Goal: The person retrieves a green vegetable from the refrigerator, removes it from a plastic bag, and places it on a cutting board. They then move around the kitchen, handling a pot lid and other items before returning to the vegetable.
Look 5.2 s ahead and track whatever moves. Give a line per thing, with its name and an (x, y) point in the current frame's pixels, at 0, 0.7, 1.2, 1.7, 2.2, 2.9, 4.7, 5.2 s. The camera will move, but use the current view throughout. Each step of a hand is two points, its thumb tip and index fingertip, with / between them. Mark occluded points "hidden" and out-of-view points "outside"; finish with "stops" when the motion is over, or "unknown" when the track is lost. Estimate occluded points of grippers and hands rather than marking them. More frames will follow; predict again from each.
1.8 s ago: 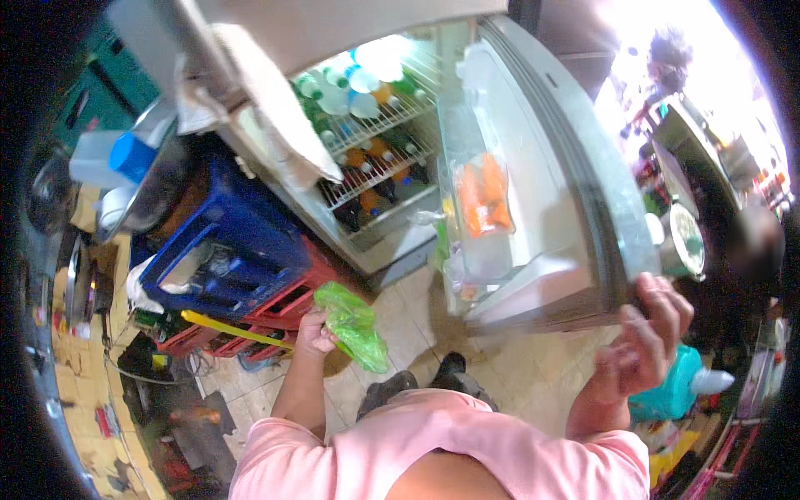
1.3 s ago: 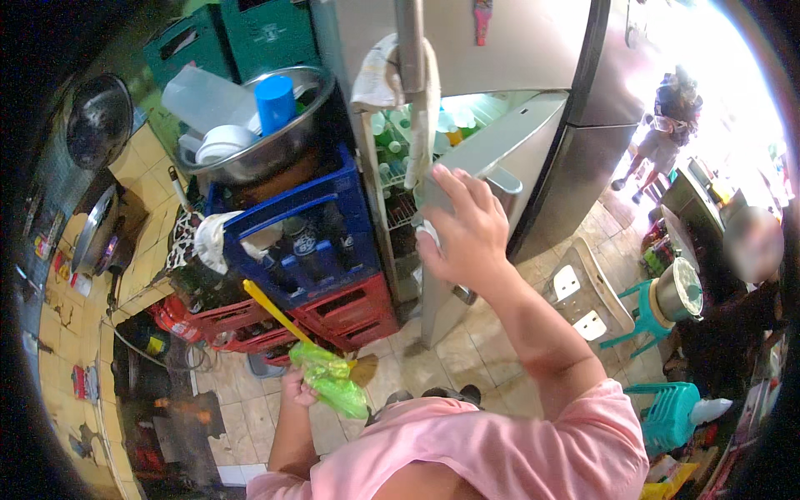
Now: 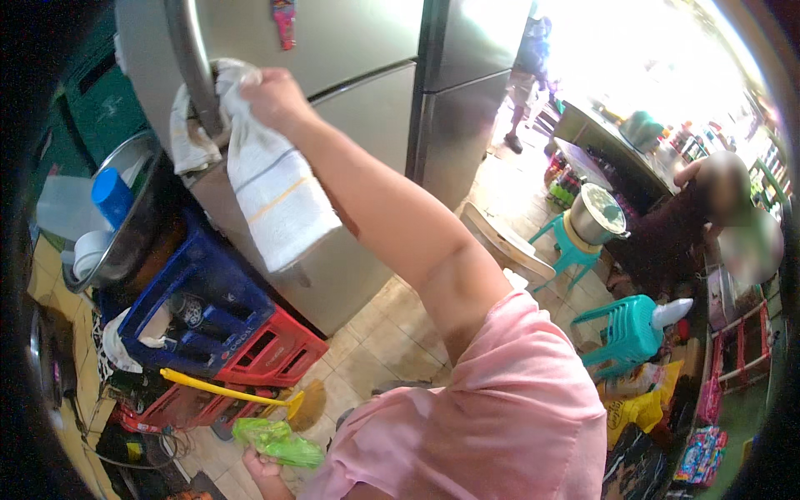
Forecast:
silver lower refrigerator door: (350, 219) (350, 219) (350, 219) (332, 207) (345, 213) (324, 203) (333, 194) (333, 194)
white striped dish towel: (256, 162) (202, 137) (237, 137) stops
green plastic bag: (278, 441) (277, 440) (275, 447) (271, 463) (273, 437) (278, 456) (307, 384) (313, 383)
left hand: (247, 436)/(253, 431) (247, 434)/(249, 424) (246, 445)/(248, 435) (245, 461)/(247, 450) (245, 435)/(248, 424) (252, 457)/(254, 447) (282, 369)/(286, 364) (289, 366)/(293, 362)
right hand: (248, 86)/(248, 89) (179, 91)/(214, 24) (210, 163)/(239, 99) (250, 218)/(272, 197) (326, 231)/(340, 214) (256, 228)/(278, 181) unknown

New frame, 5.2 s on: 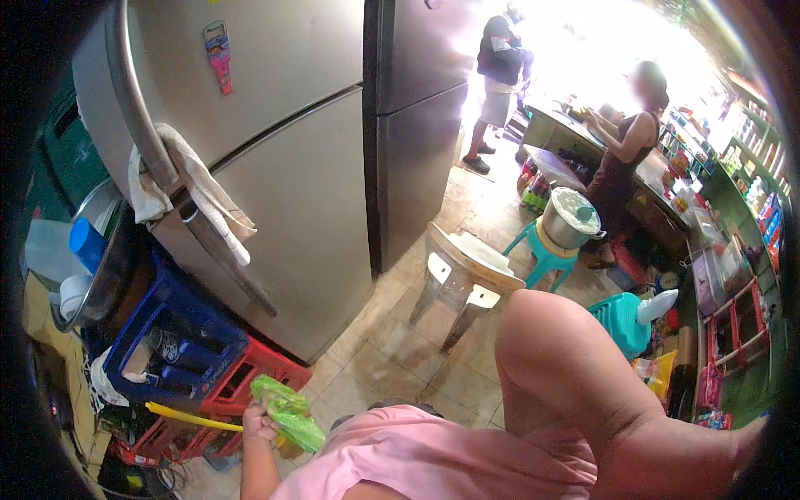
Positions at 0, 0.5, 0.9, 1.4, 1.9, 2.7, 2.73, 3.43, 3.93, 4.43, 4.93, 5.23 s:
green plastic bag: (288, 411) (284, 421) (265, 448) outside outside hidden hidden hidden hidden hidden hidden hidden
left hand: (263, 396)/(267, 391) (258, 411)/(262, 407) (233, 441)/(238, 436) outside outside unknown

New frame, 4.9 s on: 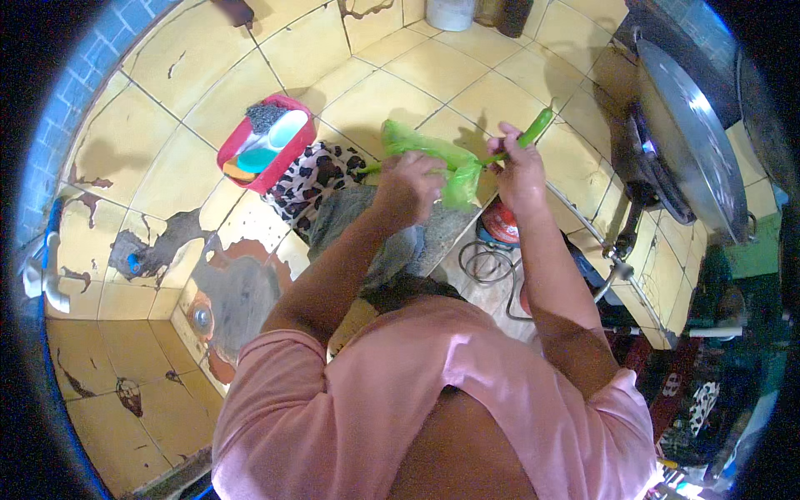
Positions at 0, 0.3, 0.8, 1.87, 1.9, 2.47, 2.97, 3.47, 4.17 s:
green plastic bag: (438, 159) (421, 175) (430, 175) (425, 161) stops
bunch of long green chili peppers: (530, 134) (519, 116) (466, 136) (401, 175) (400, 173) (466, 103) (509, 182) (495, 193) (490, 186)
left hand: (434, 194)/(443, 176) (419, 225)/(425, 215) (443, 251)/(448, 226) (365, 176)/(365, 165) (358, 173)/(359, 162) (319, 144)/(323, 144) (476, 196)/(476, 189) (474, 177)/(470, 154) (485, 195)/(481, 190)
right hand: (511, 133)/(504, 125) (495, 137)/(497, 133) (464, 154)/(476, 148) (419, 192)/(430, 177) (419, 190)/(430, 176) (460, 122)/(476, 107) (502, 173)/(493, 168) (486, 187)/(479, 170) (483, 224)/(515, 181)

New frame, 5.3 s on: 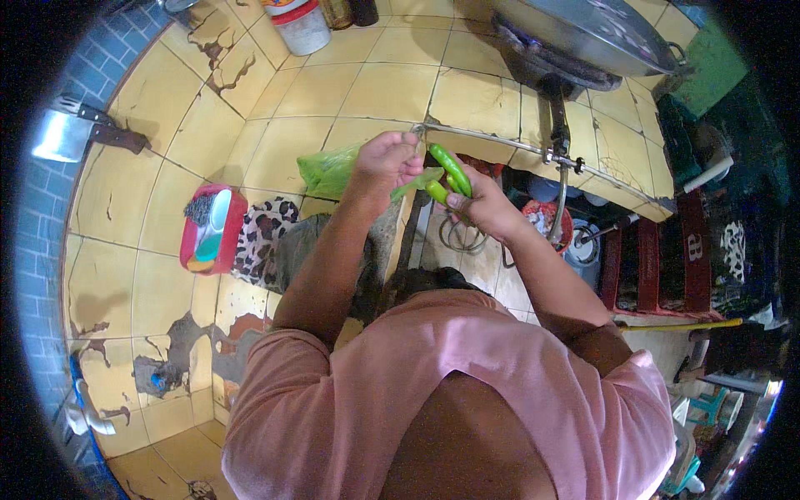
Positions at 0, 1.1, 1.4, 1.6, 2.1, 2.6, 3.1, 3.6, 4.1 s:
bunch of long green chili peppers: (442, 177) (430, 192) (392, 174) (416, 175) (420, 171) (388, 170) (486, 129) outside outside
left hand: (410, 141)/(414, 145) (426, 185)/(415, 180) (379, 161)/(377, 169) (411, 162)/(408, 161) (419, 178)/(410, 186) (386, 148)/(382, 156) (276, 147)/(283, 146) (248, 200)/(258, 198) (254, 218)/(263, 218)
right hand: (446, 199)/(444, 157) (454, 207)/(430, 193) (446, 192)/(428, 177) (467, 189)/(458, 179) (464, 176)/(458, 167) (421, 170)/(429, 160) (533, 152)/(509, 107) unknown

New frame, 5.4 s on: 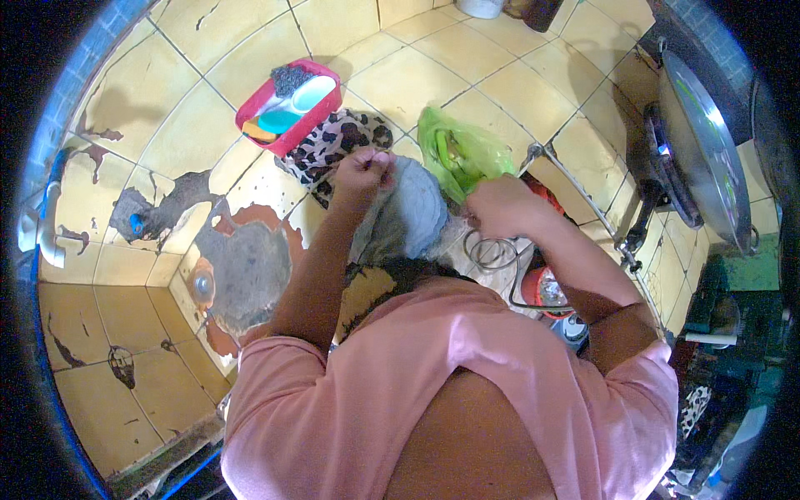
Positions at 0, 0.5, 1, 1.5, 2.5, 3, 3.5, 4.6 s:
green plastic bag: (462, 152) (472, 175) (473, 176) (471, 174) stops
small green chili pepper: hidden hidden hidden hidden (457, 150) (506, 140) hidden hidden
left hand: (386, 154)/(392, 163) (389, 162)/(390, 176) (371, 160)/(375, 173) (385, 159)/(387, 172) (432, 134)/(436, 134) (448, 140)/(450, 141) (407, 136)/(408, 139) (370, 141)/(375, 143)
right hand: (482, 220)/(479, 218) (457, 151)/(446, 147) (469, 157)/(453, 150) (459, 152)/(450, 140) (463, 153)/(474, 142) (512, 135)/(519, 123) (711, 93)/(716, 80) (480, 171)/(471, 151)

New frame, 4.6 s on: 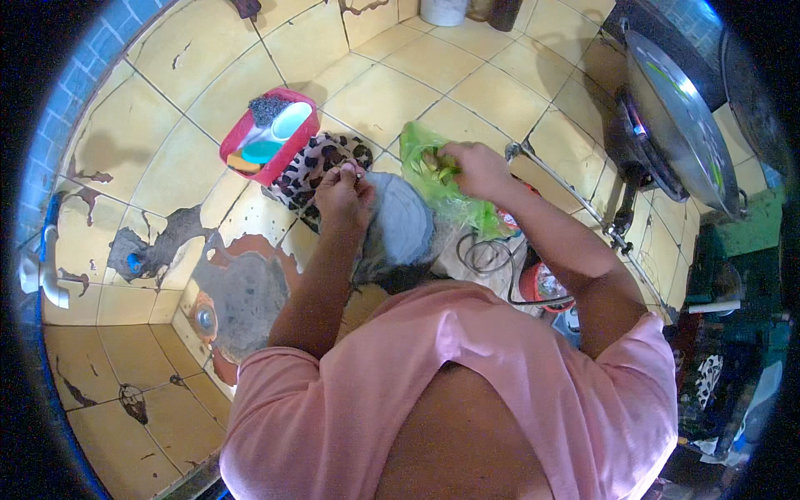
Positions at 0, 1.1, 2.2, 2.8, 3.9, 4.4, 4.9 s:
short green chili pepper: (444, 164) (436, 163) (705, 80) hidden hidden hidden hidden
left hand: (350, 162)/(355, 164) (420, 156)/(424, 157) (355, 145)/(360, 150) (357, 151)/(360, 154) (312, 191)/(313, 192) (451, 222)/(454, 193) (474, 221)/(490, 192)
right hand: (460, 178)/(449, 160) (431, 170)/(448, 161) (692, 66)/(706, 73) (468, 169)/(456, 168) (426, 160)/(427, 153) (474, 183)/(466, 186) (629, 293)/(626, 289)

